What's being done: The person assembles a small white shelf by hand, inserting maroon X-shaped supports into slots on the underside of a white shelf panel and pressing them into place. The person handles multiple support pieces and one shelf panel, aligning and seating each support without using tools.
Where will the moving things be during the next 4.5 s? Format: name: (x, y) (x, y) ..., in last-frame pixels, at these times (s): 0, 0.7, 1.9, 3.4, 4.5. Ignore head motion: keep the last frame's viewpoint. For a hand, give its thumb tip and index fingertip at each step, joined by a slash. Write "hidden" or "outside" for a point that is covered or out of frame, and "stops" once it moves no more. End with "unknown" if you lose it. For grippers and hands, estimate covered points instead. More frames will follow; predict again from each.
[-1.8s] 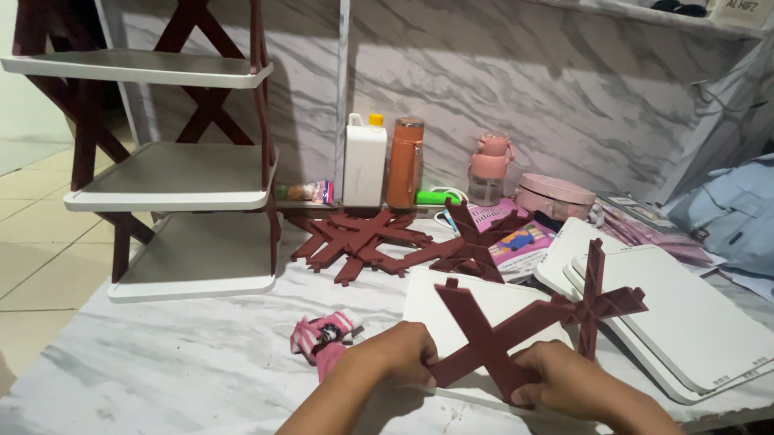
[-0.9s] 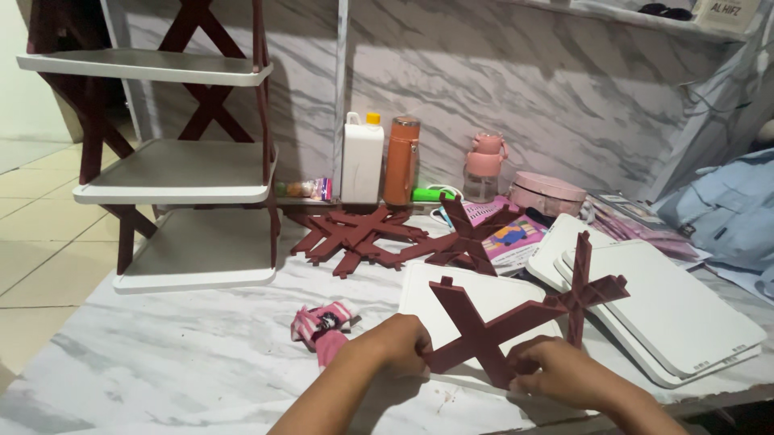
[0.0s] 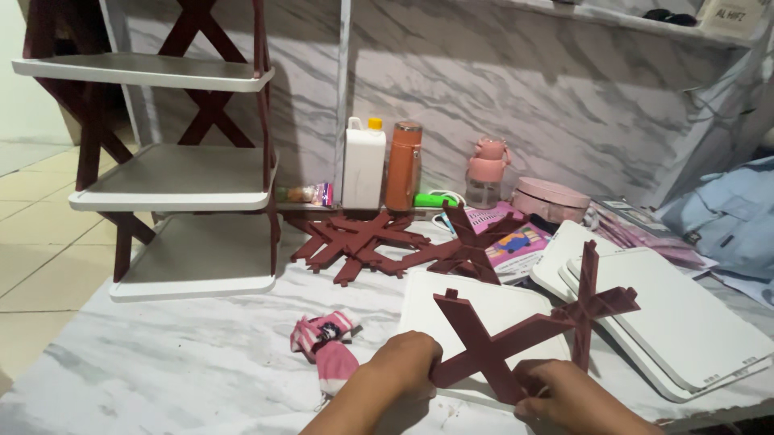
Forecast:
white base shelf panel: (481, 326) (481, 326) (468, 350) (461, 329) (494, 326)
maroon X-shaped support: (484, 353) (484, 360) (400, 276) (392, 275) (407, 278)
maroon X-shaped support: (585, 309) (585, 309) (580, 360) (558, 315) (574, 322)
maroon X-shaped support: (469, 247) (469, 247) (501, 259) (468, 240) (476, 243)
left hand: (429, 394)/(433, 376) (426, 409)/(419, 390) (396, 307)/(389, 293) (393, 289)/(393, 281) (437, 308)/(405, 263)
right hand: (517, 412)/(510, 388) (519, 425)/(515, 404) (565, 365)/(560, 362) (539, 334)/(532, 312) (629, 342)/(642, 325)

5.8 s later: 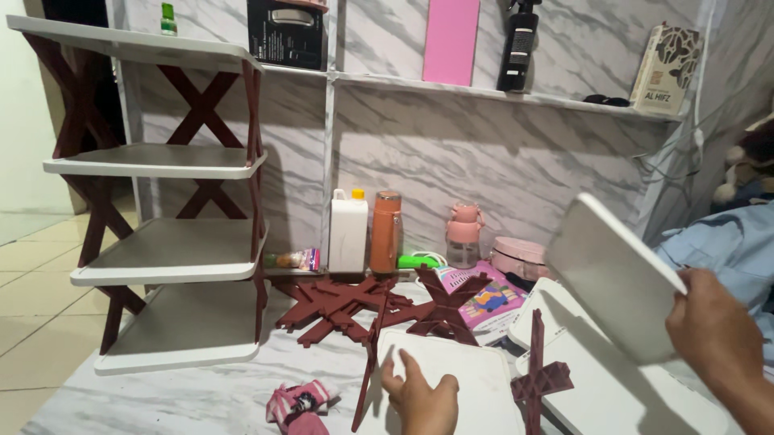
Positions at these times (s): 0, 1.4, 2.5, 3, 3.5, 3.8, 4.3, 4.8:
white shelf panel: (614, 278) (456, 242) (476, 269) (475, 244) (466, 239) (456, 243) (444, 251) (439, 248)
left hand: (449, 382)/(400, 355) (302, 246)/(361, 247) (392, 233)/(398, 241) (385, 209)/(409, 219) (377, 210)/(397, 219) (369, 215)/(385, 227) (360, 227)/(383, 233) (356, 226)/(380, 233)
right hand: (679, 295)/(684, 279) (600, 268)/(597, 244) (560, 305)/(531, 270) (553, 266)/(540, 248) (537, 258)/(527, 239) (541, 271)/(514, 243) (519, 266)/(500, 243) (512, 262)/(499, 243)

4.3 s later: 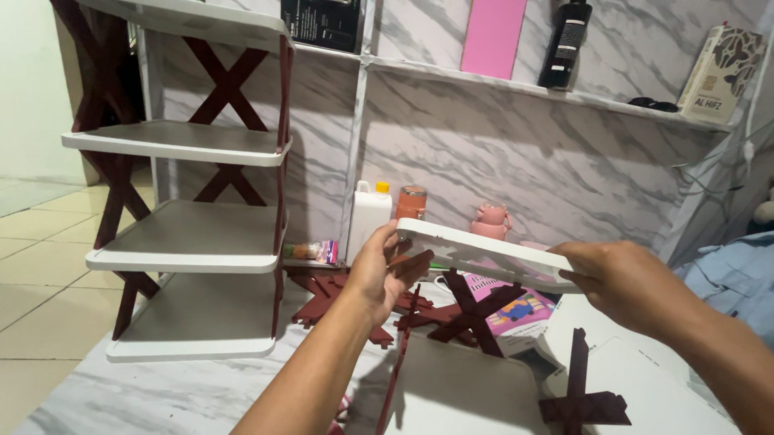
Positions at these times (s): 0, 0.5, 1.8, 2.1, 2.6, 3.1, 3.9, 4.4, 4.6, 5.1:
white shelf panel: (486, 256) (482, 253) (476, 255) (474, 257) (472, 261) (470, 282) (483, 313) (481, 318) (482, 318) (488, 325)
left hand: (391, 223)/(413, 230) (387, 222)/(410, 230) (380, 228)/(402, 237) (378, 231)/(397, 242) (378, 234)/(401, 242) (380, 251)/(404, 258) (398, 308)/(401, 293) (402, 304)/(394, 289) (400, 303)/(391, 283) (403, 303)/(396, 275)
right hand: (566, 278)/(545, 251) (559, 273)/(544, 251) (557, 275)/(532, 255) (550, 277)/(527, 256) (552, 282)/(528, 263) (558, 314)/(531, 288) (551, 401)/(524, 347) (558, 403)/(521, 354) (552, 409)/(521, 355) (562, 361)/(557, 334)

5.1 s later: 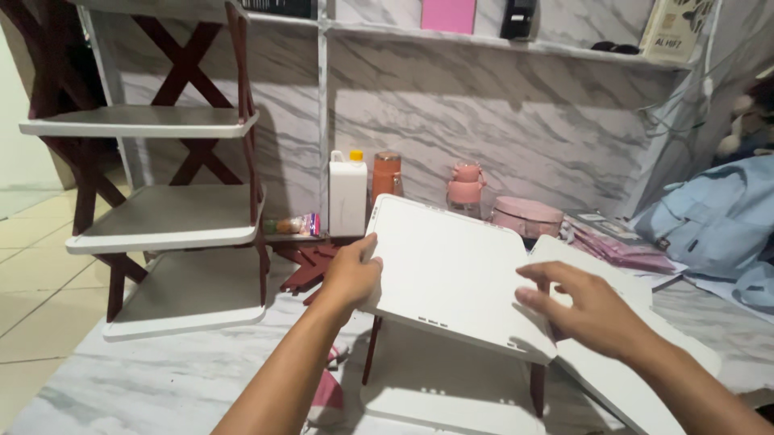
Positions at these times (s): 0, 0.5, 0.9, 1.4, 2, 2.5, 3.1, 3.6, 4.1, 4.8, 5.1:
white shelf panel: (457, 273) (461, 269) (453, 270) (465, 272) (464, 276) (445, 270) (428, 257) (432, 255) (432, 257) (434, 260) (437, 262)
white base shelf panel: (450, 377) (450, 377) (450, 377) (450, 377) (452, 375) (431, 365) (412, 355) stops
maroon X-shaped support: (373, 340) (373, 340) (373, 340) (373, 340) (375, 321) (365, 299) (353, 286) stops
maroon X-shaped support: (537, 381) (537, 381) (537, 381) (537, 381) (533, 360) (504, 366) (464, 339) (473, 342) (463, 340) stops
left hand: (377, 262)/(370, 238) (371, 266)/(369, 246) (364, 253)/(364, 234) (374, 260)/(376, 244) (355, 309)/(350, 294) (363, 308)/(364, 302) (418, 331)/(423, 304) (420, 302)/(423, 309) (418, 300)/(418, 305) (416, 295)/(416, 301) (420, 294)/(419, 294)
right hand: (521, 296)/(519, 275) (572, 261)/(551, 261) (579, 289)/(560, 278) (565, 306)/(549, 294) (539, 354)/(528, 344) (514, 357)/(517, 340) (457, 355)/(468, 345) (452, 353)/(490, 310) (442, 349)/(461, 321) stops

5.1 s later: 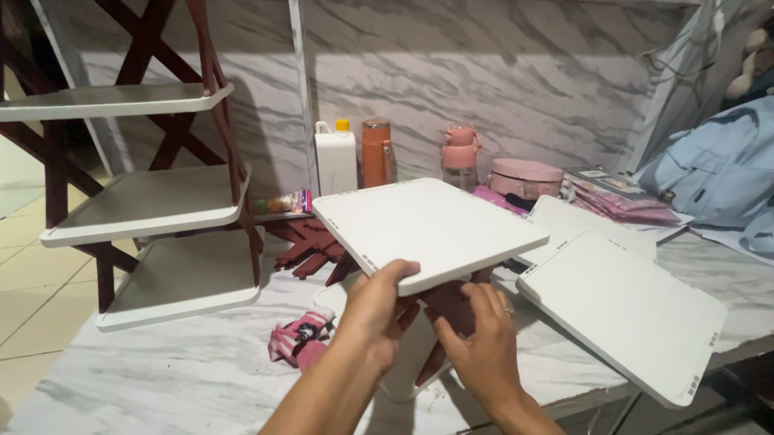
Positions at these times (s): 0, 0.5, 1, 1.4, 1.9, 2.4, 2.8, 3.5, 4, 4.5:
white shelf panel: (427, 230) (429, 229) (431, 231) (437, 233) (431, 211) (453, 214) (438, 209) (418, 163) (422, 149) (443, 143)
left hand: (411, 264)/(411, 264) (417, 263)/(407, 256) (362, 252)/(397, 252) (383, 261)/(394, 253) (382, 223)/(379, 224) (341, 210)/(365, 205) (309, 205)/(334, 204) (330, 170)/(300, 167) (314, 153)/(307, 142) (318, 122)/(327, 115)
right hand: (438, 320)/(460, 291) (440, 313)/(463, 285) (443, 315)/(465, 287) (501, 272)/(485, 270) (563, 243)/(526, 250) (559, 202)/(517, 211) (523, 228)/(509, 225) (537, 144)/(517, 156) (543, 130)/(519, 142) (563, 150)/(553, 180)

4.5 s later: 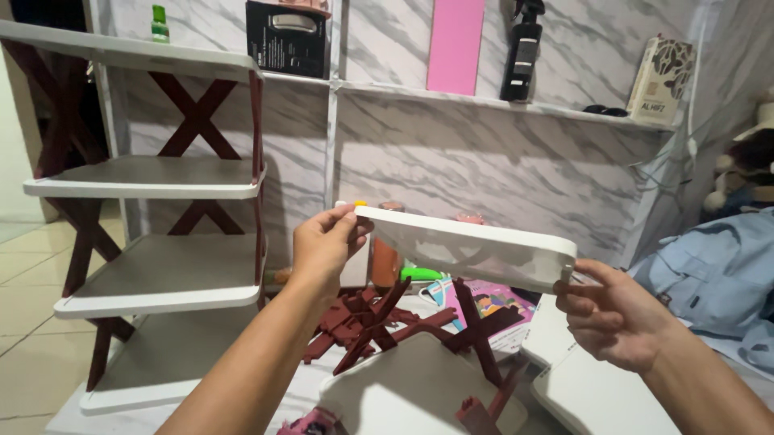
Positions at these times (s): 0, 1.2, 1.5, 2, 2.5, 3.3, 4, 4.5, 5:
white shelf panel: (466, 247) (492, 242) (494, 251) (491, 243) (486, 235) (440, 297) (436, 316) (451, 323) (455, 322)
maroon X-shaped support: (484, 417) (484, 417) (484, 417) (484, 417) hidden hidden hidden (500, 399) (502, 407)
left hand: (351, 215)/(358, 208) (389, 189)/(389, 168) (385, 186)/(388, 178) (384, 179)/(388, 173) (380, 176)/(382, 167) (339, 265)/(341, 252) (512, 395)/(512, 336) (510, 371)/(515, 355) (509, 381)/(517, 354)
right hand: (576, 264)/(569, 292) (580, 262)/(598, 295) (593, 280)/(577, 293) (547, 292)/(552, 299) (567, 289)/(563, 278) (540, 329)/(533, 307) (524, 348)/(521, 326) (497, 402)/(517, 364) (494, 396)/(506, 373)

